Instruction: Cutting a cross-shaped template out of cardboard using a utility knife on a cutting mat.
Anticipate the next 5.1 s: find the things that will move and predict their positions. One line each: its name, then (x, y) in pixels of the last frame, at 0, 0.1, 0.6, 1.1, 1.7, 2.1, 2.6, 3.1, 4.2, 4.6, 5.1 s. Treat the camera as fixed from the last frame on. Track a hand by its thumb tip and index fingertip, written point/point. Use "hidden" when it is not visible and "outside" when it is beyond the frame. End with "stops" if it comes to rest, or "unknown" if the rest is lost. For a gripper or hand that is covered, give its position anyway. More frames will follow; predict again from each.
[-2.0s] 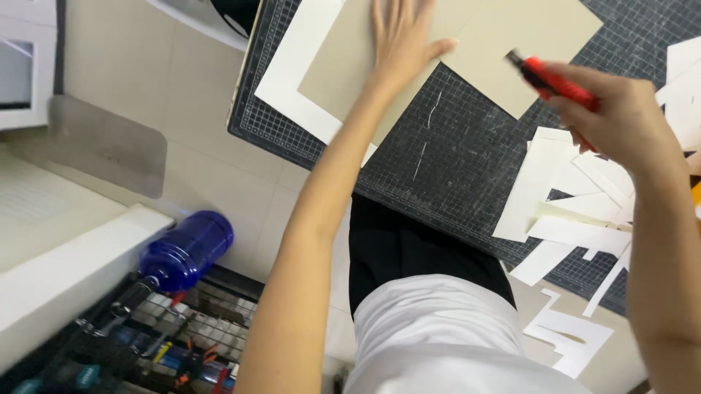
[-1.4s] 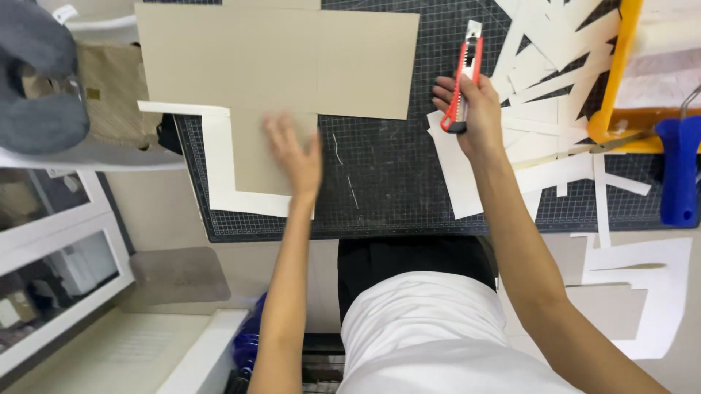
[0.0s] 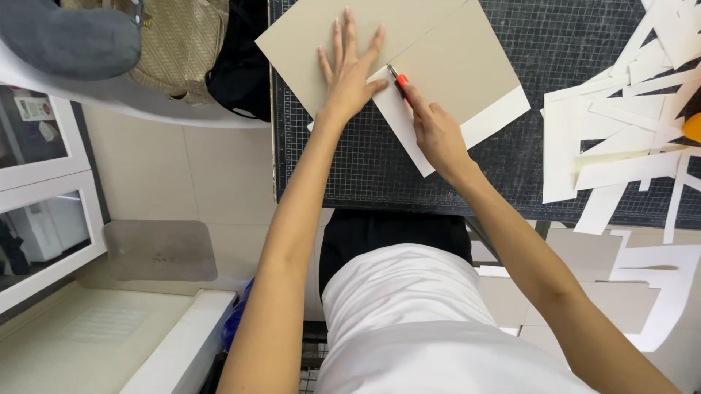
cross-shaped cardboard template: (394, 44) (392, 46) (388, 46) (390, 54) (392, 46) (394, 34) (391, 36) (386, 38) (403, 19) (403, 11) outside
red utility knife: (405, 88) (403, 87) (400, 83) (434, 135) (471, 176) (416, 141) (403, 97) (399, 84) (415, 163) (509, 203) (402, 161)
narrow white paper strip: (311, 126) (311, 126) (311, 126) (311, 126) (330, 115) (345, 106) (325, 124) (325, 124) (325, 124) (325, 124) (389, 142)
wide white paper strip: (401, 124) (401, 124) (401, 124) (401, 124) (401, 124) (403, 129) (398, 131) (398, 131) (404, 159) (497, 194) (556, 186)
short wide white paper strip: (495, 116) (495, 116) (495, 116) (495, 116) (495, 116) (486, 133) (484, 127) (484, 127) (487, 135) (498, 131) (505, 111)
left hand: (386, 85)/(382, 24) (387, 86)/(382, 26) (387, 84)/(379, 29) (383, 82)/(377, 35) (386, 69)/(369, 26) (308, 44)/(264, 21) (389, 81)/(366, 22) (392, 79)/(365, 22) (329, 38)/(287, 6) (309, 59)/(263, 31) outside
right hand: (415, 112)/(403, 82) (416, 115)/(404, 84) (418, 107)/(398, 79) (455, 160)/(430, 132) (474, 191)/(457, 160) (430, 165)/(415, 137) (412, 117)/(402, 87) (421, 112)/(396, 84) (430, 188)/(415, 160) (519, 227)/(511, 198) (423, 192)/(409, 161)

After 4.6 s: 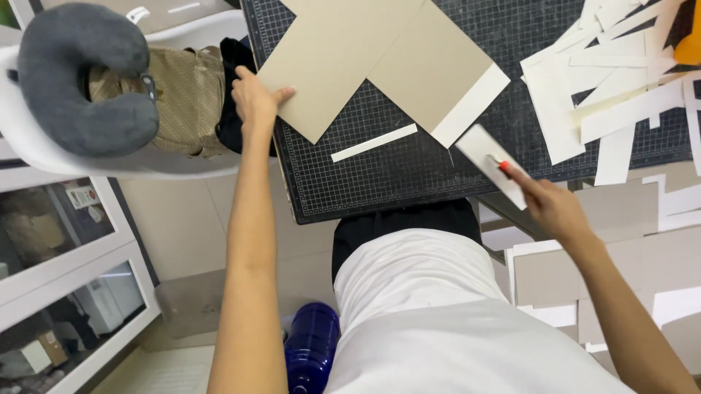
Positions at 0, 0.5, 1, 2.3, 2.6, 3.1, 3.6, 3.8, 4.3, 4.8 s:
cross-shaped cardboard template: (361, 27) (330, 19) (296, 28) (293, 66) (294, 65) (295, 66) (292, 63) (291, 75) (273, 73) (322, 96)
red utility knife: (508, 171) (391, 155) (542, 129) (429, 22) (427, 22) (446, 135) (542, 79) (534, 114) stops
narrow white paper strip: (375, 143) (375, 141) (530, 76) (530, 76) (530, 76) (530, 76) (530, 76) hidden hidden hidden
wide white paper strip: (491, 164) (540, 140) (537, 144) (571, 71) stops
short wide white paper strip: (471, 105) (469, 84) (448, 22) (541, 46) stops
left hand: (291, 89)/(247, 76) (209, 53)/(210, 58) (248, 130)/(237, 135) (404, 70)/(407, 12) (411, 80)/(408, 11) (415, 81)/(407, 10) (352, 137)/(312, 100) (330, 153)/(282, 125) (256, 145)/(230, 137) (283, 158)/(257, 119)
right hand: (524, 190)/(507, 165) (418, 179)/(396, 152) (533, 146)/(527, 118) (433, 36)/outside (435, 40)/(430, 7) (453, 138)/(445, 105) (513, 105)/(532, 67) (428, 84)/(439, 58) (390, 62)/(390, 53) (442, 37)/outside

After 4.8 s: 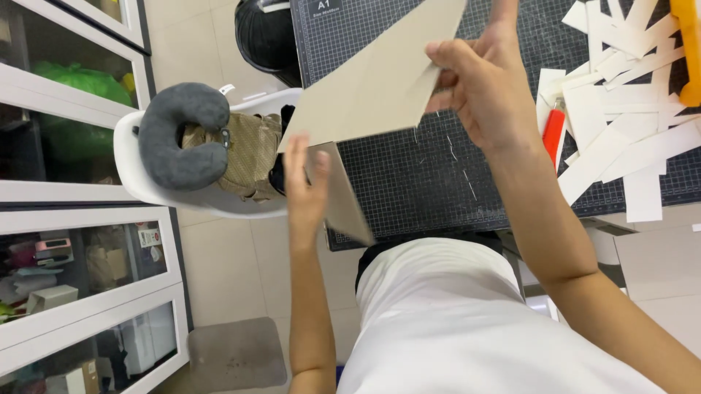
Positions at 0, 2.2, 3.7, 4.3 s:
cross-shaped cardboard template: (356, 104) (456, 143) (675, 165) outside
left hand: (325, 156)/(308, 134) (399, 100)/(367, 145) (638, 67)/(542, 126) outside
right hand: (430, 47)/outside outside outside outside

